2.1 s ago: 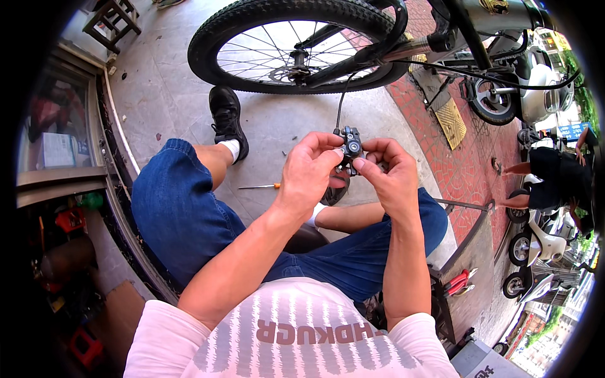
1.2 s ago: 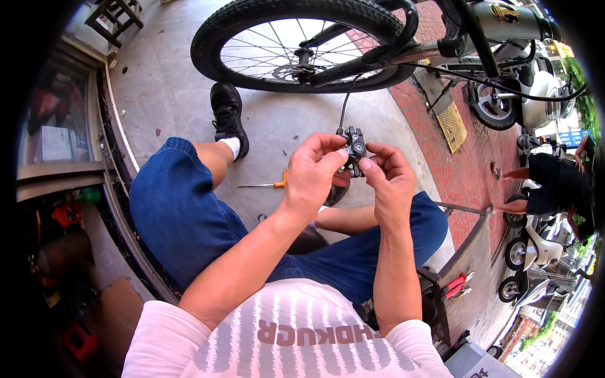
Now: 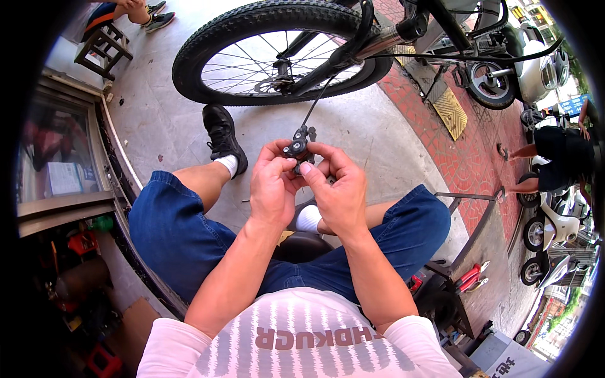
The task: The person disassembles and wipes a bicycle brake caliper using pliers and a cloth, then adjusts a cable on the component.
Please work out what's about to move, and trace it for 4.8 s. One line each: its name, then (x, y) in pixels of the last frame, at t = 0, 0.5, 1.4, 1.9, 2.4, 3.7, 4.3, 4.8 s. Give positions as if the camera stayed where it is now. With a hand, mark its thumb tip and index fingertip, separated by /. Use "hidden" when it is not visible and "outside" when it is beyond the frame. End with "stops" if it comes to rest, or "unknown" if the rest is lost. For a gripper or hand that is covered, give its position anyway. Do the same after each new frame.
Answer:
black bicycle brake caliper: (299, 147) (308, 147) (322, 144) (288, 124) (282, 116) (299, 117) (304, 118) (309, 120)
small red brake pad: hidden hidden hidden (357, 171) (346, 154) (305, 115) (310, 114) (313, 118)
left hand: (288, 160)/(289, 142) (294, 158)/(298, 141) (313, 155)/(313, 142) (267, 132)/(279, 119) (260, 122)/(271, 107) (277, 117)/(289, 105) (285, 117)/(295, 106) (293, 117)/(301, 106)
right hand: (306, 168)/(311, 149) (319, 154)/(323, 141) (332, 152)/(336, 138) (355, 175)/(351, 157) (345, 152)/(341, 136) (318, 118)/(316, 107) (323, 114)/(322, 108) (322, 116)/(329, 107)

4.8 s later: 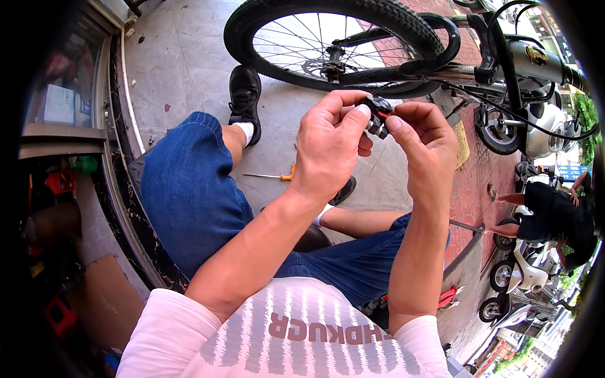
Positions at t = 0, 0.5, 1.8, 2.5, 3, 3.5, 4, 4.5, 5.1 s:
black bicycle brake caliper: (377, 115) (380, 119) (381, 127) (361, 128) (359, 133) (324, 121) (323, 118) (324, 113) (304, 108)
small red brake pad: (382, 115) (386, 120) hidden (368, 133) hidden hidden hidden hidden hidden
left hand: (364, 107)/(369, 99) (370, 111)/(372, 104) (374, 124)/(374, 114) (352, 127)/(358, 115) (347, 136)/(358, 121) (313, 124)/(324, 117) (314, 117)/(321, 111) (317, 118)/(318, 104) (302, 107)/(305, 101)
right hand: (393, 117)/(398, 111) (393, 123)/(401, 116) (391, 132)/(403, 129) (369, 135)/(378, 126) (361, 142)/(371, 138) (332, 131)/(339, 121) (341, 131)/(346, 120) (414, 156)/(411, 152) (448, 309)/(445, 311)

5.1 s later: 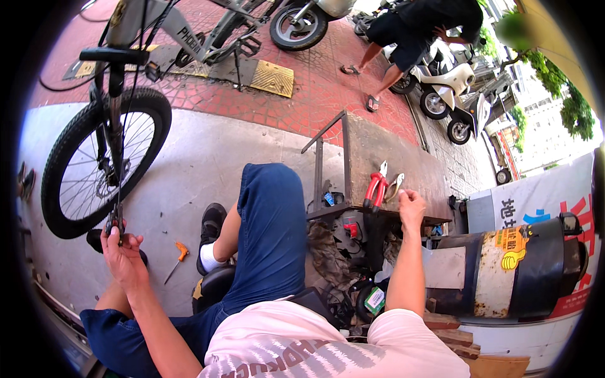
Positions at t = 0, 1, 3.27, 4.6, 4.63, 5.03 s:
black bicycle brake caliper: (114, 228) (110, 229) (76, 210) (87, 207) (98, 187) (83, 196)
red-handled pliers: (376, 187) (411, 184) (405, 185) hidden hidden (415, 195)
left hand: (112, 230)/(111, 223) (106, 229)/(106, 223) (67, 210)/(69, 205) (90, 203)/(91, 200) (92, 194)/(93, 192) (84, 201)/(84, 190)
right hand: (397, 190)/(398, 193) (408, 191)/(409, 199) (399, 188)/(411, 191) (415, 176)/(412, 179) (415, 171)/(412, 175) (234, 154)/(226, 134)

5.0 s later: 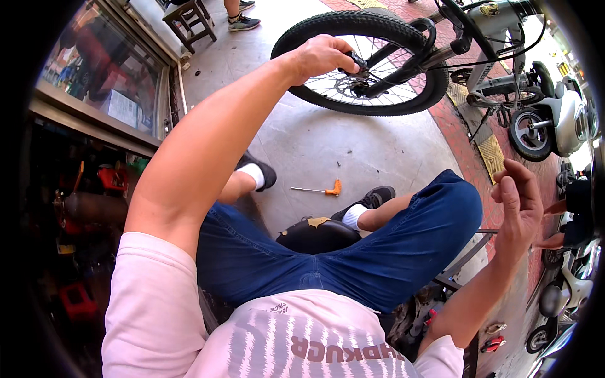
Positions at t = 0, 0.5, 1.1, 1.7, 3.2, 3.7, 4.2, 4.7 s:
black bicycle brake caliper: (354, 66) (362, 72) (361, 73) (352, 61) hidden hidden (320, 46) (332, 61)
dirty grey-brown cloth: hidden hidden hidden hidden (407, 292) (416, 357) (410, 351) (413, 331)
left hand: (355, 69)/(357, 65) (357, 77)/(357, 66) (352, 81)/(357, 66) (334, 67)/(343, 54) unknown
right hand: (509, 181)/(509, 165) (478, 177)/(473, 170) (520, 214)/(516, 199) (505, 248)/(503, 246) (410, 316)/(413, 317) outside outside (414, 339)/(413, 340)

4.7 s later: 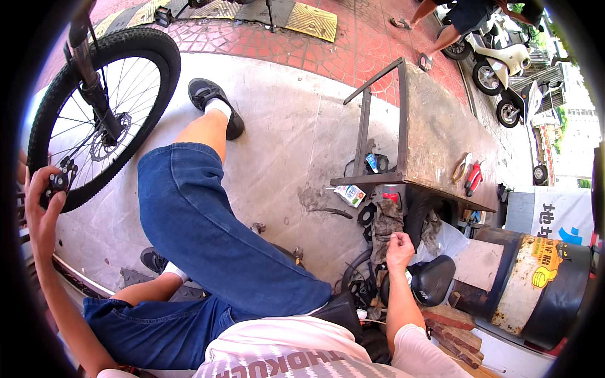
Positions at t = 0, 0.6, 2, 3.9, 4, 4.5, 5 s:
black bicycle brake caliper: (61, 180) (69, 177) hidden hidden hidden (100, 182) (109, 177)
dirty grey-brown cloth: (386, 227) (385, 357) stops
left hand: (55, 196)/(52, 177) (69, 192)/(63, 173) (84, 129)/(85, 114) (73, 198)/(70, 184) (74, 206)/(71, 193) (106, 195)/(96, 185) (117, 188)/(103, 180)
right hand: (393, 235)/(394, 235) (435, 224)/(433, 217) (272, 259)/(274, 250) (275, 283)/(280, 277) (264, 279)/(268, 274) (158, 230)/(161, 224) (140, 230)/(127, 207)

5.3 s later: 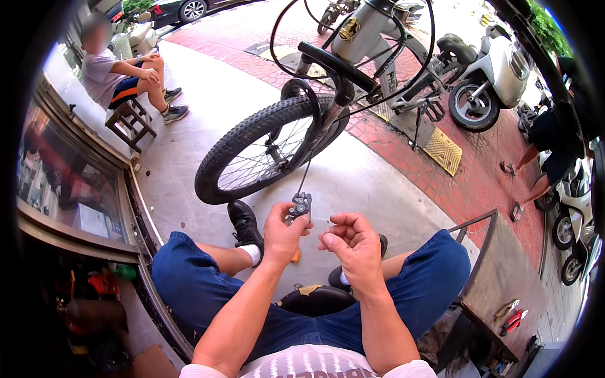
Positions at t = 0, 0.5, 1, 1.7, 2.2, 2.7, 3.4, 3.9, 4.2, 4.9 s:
black bicycle brake caliper: (300, 207) (317, 208) (321, 204) (319, 204) (313, 207) (309, 206) (311, 205) (310, 203) (310, 206) (314, 210)
thin metal retaining pin: (329, 223) (334, 217) (330, 211) (326, 217) (319, 222) (317, 217) (322, 217) (321, 218) (320, 221) (325, 203)
left hand: (304, 216)/(298, 206) (317, 212)/(318, 200) (322, 211)/(329, 213) (321, 211)/(329, 219) (315, 219)/(320, 226) (311, 214)/(316, 224) (316, 219)/(322, 222) (318, 223)/(319, 224) (318, 227)/(318, 227) (306, 219)/(307, 204)
right hand: (328, 234)/(333, 220) (338, 222)/(342, 217) (334, 223)/(338, 215) (332, 222)/(331, 215) (327, 226)/(325, 222) (326, 227)/(323, 213) (327, 218)/(330, 214) (323, 219)/(318, 211) (323, 220)/(321, 218) (329, 201)/(328, 203)

